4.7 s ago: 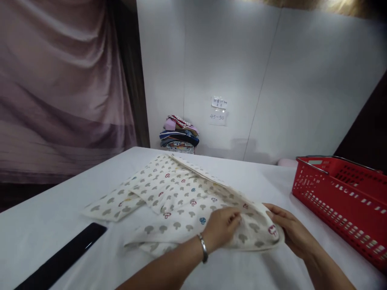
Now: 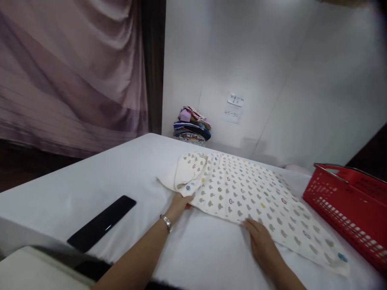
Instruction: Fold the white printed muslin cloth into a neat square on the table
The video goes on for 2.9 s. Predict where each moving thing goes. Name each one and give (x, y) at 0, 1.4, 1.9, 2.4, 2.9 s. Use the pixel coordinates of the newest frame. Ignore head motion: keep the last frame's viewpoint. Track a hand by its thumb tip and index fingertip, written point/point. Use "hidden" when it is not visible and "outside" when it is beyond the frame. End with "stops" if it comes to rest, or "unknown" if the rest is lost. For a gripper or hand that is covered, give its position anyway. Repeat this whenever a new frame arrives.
white printed muslin cloth: (245, 195) (232, 187) (228, 187) (241, 188) (238, 187)
left hand: (195, 197)/(193, 194) (161, 171)/(161, 170) (172, 170)/(171, 167) (194, 182)/(196, 181) (193, 180)/(194, 182)
right hand: (256, 236)/(245, 223) (199, 211)/(192, 211) (198, 212)/(194, 214) (201, 177)/(200, 178) (196, 177)/(195, 181)

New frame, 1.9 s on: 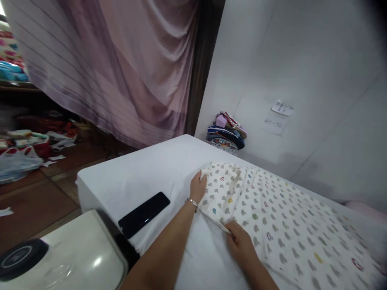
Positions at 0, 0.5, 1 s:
white printed muslin cloth: (272, 216) (294, 225) (287, 220)
left hand: (206, 176)/(205, 173) (228, 196)/(230, 195) (227, 193)/(227, 195)
right hand: (229, 233)/(224, 234) (238, 193)/(235, 193) (231, 191)/(228, 193)

